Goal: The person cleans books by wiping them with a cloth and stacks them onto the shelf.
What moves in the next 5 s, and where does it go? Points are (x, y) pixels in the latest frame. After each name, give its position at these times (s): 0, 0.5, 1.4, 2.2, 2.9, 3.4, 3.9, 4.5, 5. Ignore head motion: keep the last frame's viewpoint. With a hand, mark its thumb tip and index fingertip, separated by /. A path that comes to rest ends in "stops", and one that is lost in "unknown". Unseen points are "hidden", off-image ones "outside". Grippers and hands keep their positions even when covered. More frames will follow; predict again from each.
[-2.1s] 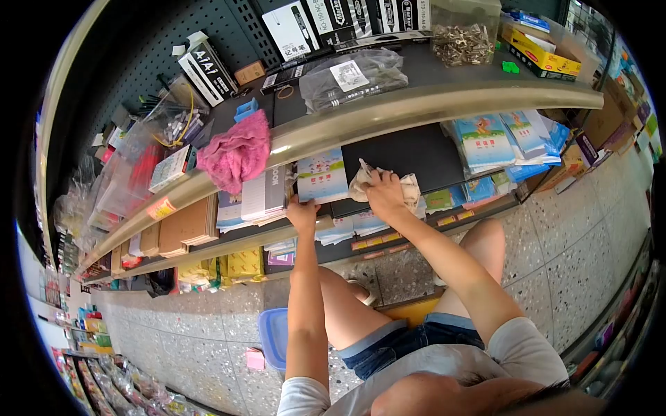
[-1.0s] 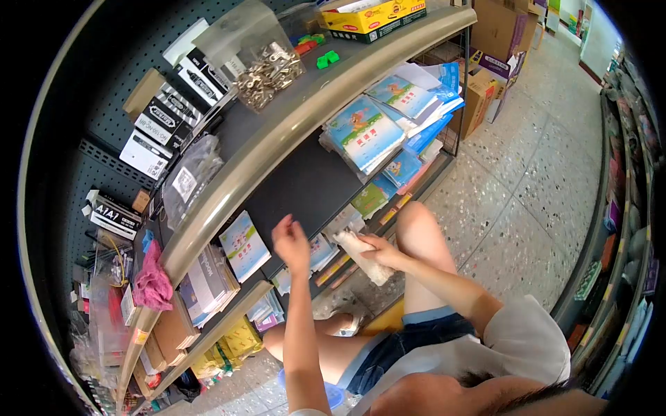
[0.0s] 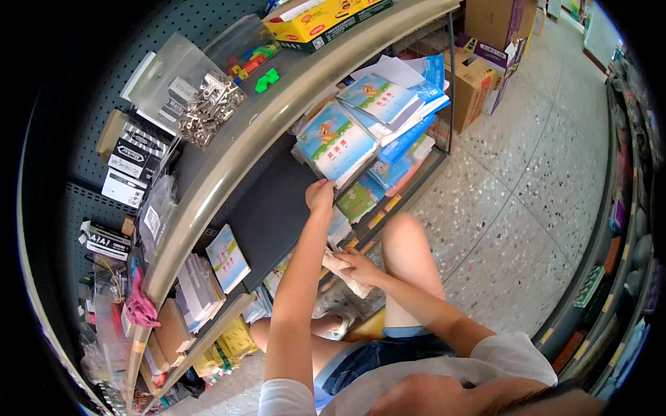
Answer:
cream cloth with patterned band: (347, 274) (350, 279) (352, 280) (352, 273) (336, 289) (328, 304) (334, 274) (274, 252) (276, 192)
blue exercise book with cartoon animal: (336, 142) (337, 142) (336, 142) (279, 228) (276, 232) stops
left hand: (332, 183)/(328, 182) (337, 182)/(331, 181) (334, 183)/(327, 184) (276, 261)/(275, 256) (395, 330)/(404, 316) (399, 350)/(408, 335) (340, 305)/(330, 294) (284, 266)/(287, 262) (278, 264)/(285, 263)
right hand: (343, 273)/(334, 255) (342, 276)/(331, 259) (343, 277)/(330, 260) (349, 271)/(342, 254) (333, 288)/(331, 270) (325, 303)/(321, 285) (334, 270)/(336, 254) (285, 253)/(269, 263) (263, 203)/(251, 200)

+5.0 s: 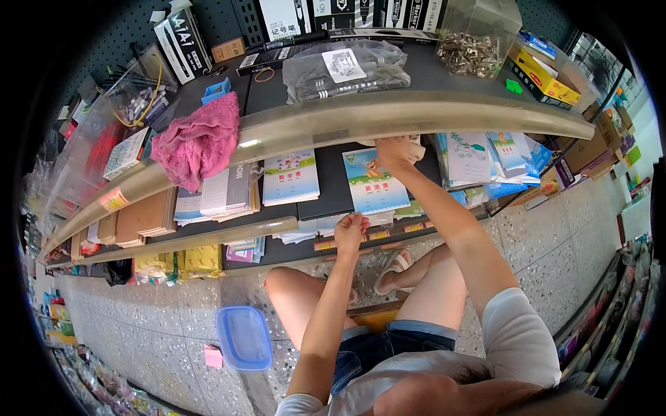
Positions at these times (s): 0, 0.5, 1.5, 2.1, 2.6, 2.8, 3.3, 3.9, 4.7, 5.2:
cream cloth with patterned band: (401, 149) (376, 174) (412, 155) (413, 164) (391, 178) (394, 174) (398, 179) (405, 180) (416, 198) (393, 269)
left hand: (358, 212)/(364, 215) (369, 216)/(359, 198) (370, 213)/(359, 198) (372, 212)/(360, 198) (348, 177)/(353, 161) (361, 176)/(362, 161) (358, 155)/(346, 158) (354, 158)/(344, 157) (356, 156)/(346, 157) (385, 189)/(380, 174)
right hand: (381, 148)/(369, 137) (368, 183)/(356, 175) (394, 153)/(389, 145) (399, 165)/(394, 157) (396, 184)/(379, 174) (385, 180)/(367, 167) (372, 185)/(365, 180) (404, 188)/(391, 174) (412, 204)/(401, 191) (400, 283)/(388, 267)

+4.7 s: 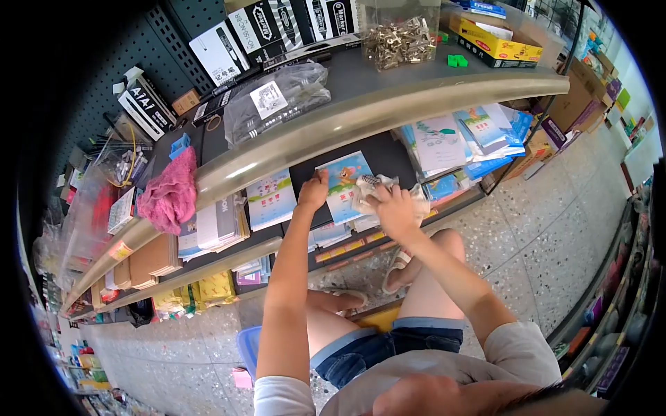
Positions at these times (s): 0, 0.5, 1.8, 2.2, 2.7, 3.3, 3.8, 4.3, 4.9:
cream cloth with patterned band: (387, 198) (380, 270) (389, 211) (341, 210) (378, 151) (364, 176) (367, 213) (374, 169) (378, 167)
blue exercise book with cartoon animal: (347, 187) (355, 187) (345, 200) (345, 188) (344, 201) stops
left hand: (325, 169)/(319, 171) (355, 195)/(348, 181) (323, 225)/(331, 229) (325, 227)/(333, 233) (325, 226)/(332, 235) (341, 228)/(349, 234) (354, 231)/(364, 237) (358, 227)/(367, 231) (355, 241)/(358, 237)
right hand: (384, 205)/(371, 194) (390, 282)/(374, 269) (405, 231)/(394, 212) (336, 223)/(324, 219) (355, 146)/(350, 139) (354, 181)/(344, 174) (368, 224)/(352, 215) (362, 169)/(357, 159) (369, 168)/(359, 161)

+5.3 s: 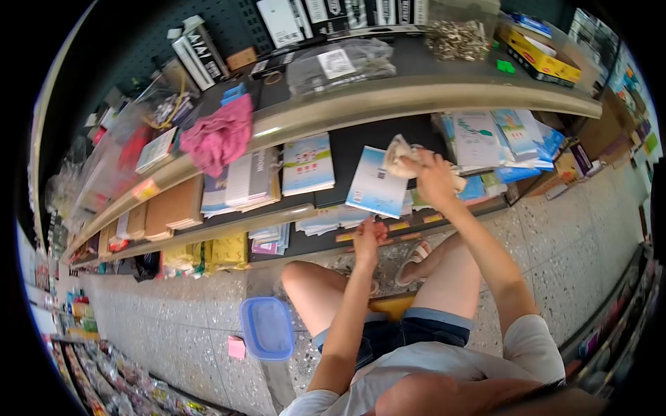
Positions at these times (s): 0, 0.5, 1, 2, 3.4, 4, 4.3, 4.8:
cream cloth with patterned band: (414, 164) (407, 195) (452, 212) (430, 209) (369, 165) (400, 141) (386, 245) (407, 169)
blue exercise book with cartoon animal: (379, 182) (377, 179) (381, 179) (312, 164) stops
left hand: (370, 219)/(373, 218) (348, 202)/(355, 202) (401, 215)/(387, 199) (289, 178)/(288, 177) (298, 191)/(287, 181) (291, 192)/(287, 178) (291, 192)/(287, 178) (301, 192)/(293, 181)
right hand: (422, 176)/(404, 161) (400, 209)/(391, 204) (459, 228)/(448, 211) (438, 228)/(425, 210) (361, 172)/(352, 166) (372, 129)/(376, 123) (405, 239)/(387, 246) (400, 180)/(395, 173)

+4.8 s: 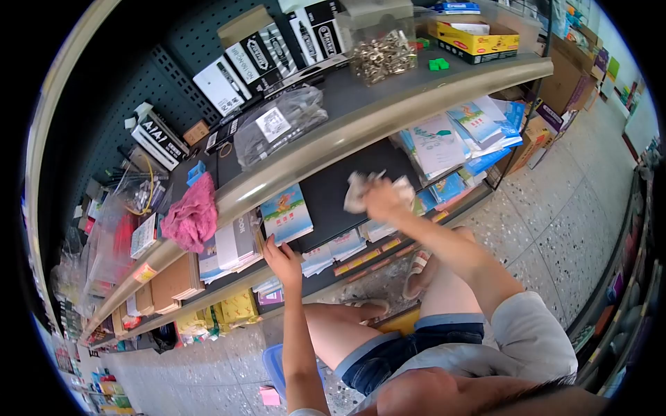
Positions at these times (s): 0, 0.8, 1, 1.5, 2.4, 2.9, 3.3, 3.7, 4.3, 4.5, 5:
cream cloth with patterned band: (376, 193) (451, 254) (461, 248) (450, 253) (408, 251) (371, 204) (357, 208) (371, 160) (371, 171) (396, 158) (377, 172)
white booklet with green picture: (438, 145) (441, 140) (441, 139) (440, 138) (352, 197) stops
left hand: (283, 244)/(273, 235) (428, 168)/(419, 169) (428, 167)/(418, 171) (425, 165)/(423, 171) (405, 256)/(401, 260) (351, 245)/(341, 230) stops
right hand: (372, 206)/(367, 201) (458, 251)/(450, 240) (470, 245)/(462, 230) (458, 250)/(450, 237) (413, 247)/(410, 236) (385, 213)/(361, 213) (358, 216)/(345, 219) (340, 157)/(338, 150) (362, 173)/(355, 168) (369, 157)/(360, 150) (371, 179)/(363, 175)

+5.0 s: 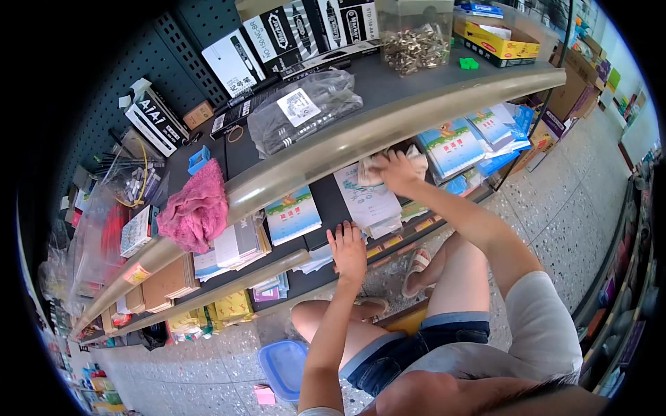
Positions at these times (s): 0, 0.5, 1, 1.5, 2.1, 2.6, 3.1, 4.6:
cream cloth with patterned band: (391, 167) (364, 185) (387, 169) (400, 214) (412, 187) (435, 174) (409, 187) (439, 255)
left hand: (361, 242)/(353, 224) (361, 242)/(353, 224) (360, 232)/(353, 226) (379, 226)/(374, 204) (374, 228)/(371, 207) (372, 228)/(371, 206) (373, 229)/(372, 206) (436, 243)/(447, 243)
right hand: (384, 175)/(376, 170) (354, 198)/(347, 194) (388, 176)/(370, 165) (398, 222)/(385, 209) (410, 199)/(401, 189) (418, 173)/(416, 166) (399, 192)/(393, 184) (452, 262)/(452, 226)

